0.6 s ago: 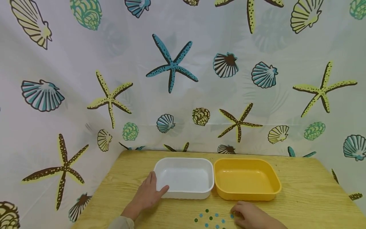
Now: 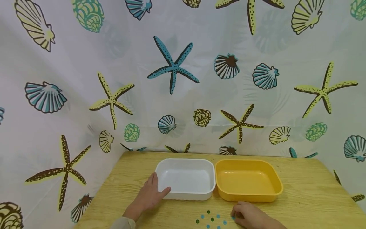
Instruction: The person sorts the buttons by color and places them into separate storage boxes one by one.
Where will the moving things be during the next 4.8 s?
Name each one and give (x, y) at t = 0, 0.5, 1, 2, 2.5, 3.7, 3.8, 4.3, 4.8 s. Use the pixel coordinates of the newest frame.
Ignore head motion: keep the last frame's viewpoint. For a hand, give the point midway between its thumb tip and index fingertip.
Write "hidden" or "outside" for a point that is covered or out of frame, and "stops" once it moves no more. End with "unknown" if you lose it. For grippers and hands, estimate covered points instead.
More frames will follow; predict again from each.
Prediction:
small blue button: (233, 218) (233, 219) (233, 220) (233, 214) (230, 199) (214, 181) (213, 179) (210, 176) (208, 174)
right hand: (218, 209) (218, 210) (218, 210) (217, 204) (215, 191) (201, 173) (200, 172) (198, 170) (196, 169)

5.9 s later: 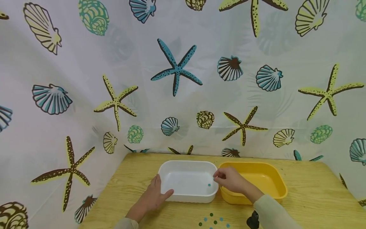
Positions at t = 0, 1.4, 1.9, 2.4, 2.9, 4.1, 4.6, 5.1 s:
small blue button: (228, 225) (228, 225) (228, 225) (228, 225) (228, 225) (229, 226) (227, 214) (223, 199)
right hand: (201, 172) (214, 211) (213, 212) (212, 212) (212, 212) (214, 213) (212, 203) (209, 189)

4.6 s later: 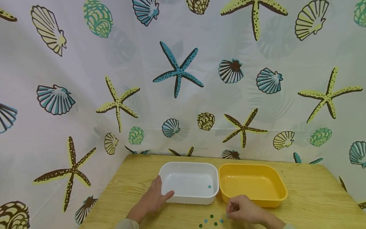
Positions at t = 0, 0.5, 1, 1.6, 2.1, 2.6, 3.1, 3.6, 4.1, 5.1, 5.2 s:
small blue button: (228, 216) (224, 200) (216, 188) (211, 183) (210, 179) (210, 175) (210, 173) (203, 177) stops
right hand: (213, 204) (210, 191) (203, 180) (199, 176) (197, 172) (197, 169) (197, 167) (198, 169) (201, 182) (207, 209) (207, 209)

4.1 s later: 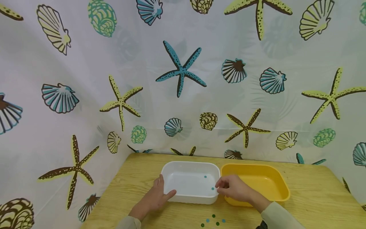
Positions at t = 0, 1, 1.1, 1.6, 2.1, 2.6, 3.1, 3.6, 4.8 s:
small blue button: (224, 221) (224, 221) (224, 221) (224, 221) (223, 221) (226, 221) (226, 221) (226, 218) (219, 194)
right hand: (203, 181) (209, 209) (209, 209) (208, 209) (208, 211) (211, 211) (212, 211) (213, 208) (204, 186)

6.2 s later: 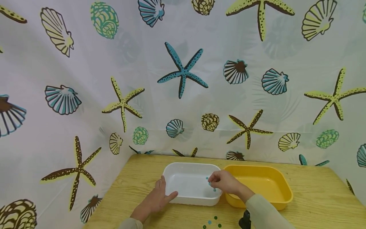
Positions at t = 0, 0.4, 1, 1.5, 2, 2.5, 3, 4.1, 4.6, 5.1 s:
small blue button: (210, 184) (209, 182) (209, 181) (208, 181) (207, 192) stops
right hand: (197, 177) (197, 175) (196, 174) (195, 174) (197, 175) (201, 185) (209, 209) (209, 220) stops

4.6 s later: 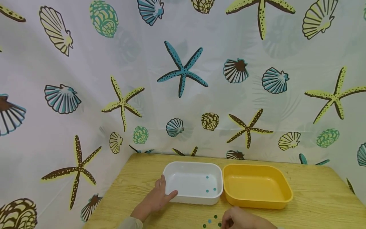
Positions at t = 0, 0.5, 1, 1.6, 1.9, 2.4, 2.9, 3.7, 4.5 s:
small blue button: hidden hidden hidden (226, 217) (226, 211) (223, 204) (218, 197) (216, 189) (214, 182)
right hand: (209, 219) (209, 219) (210, 214) (211, 205) (211, 201) (208, 194) (205, 188) (202, 181) (201, 175)

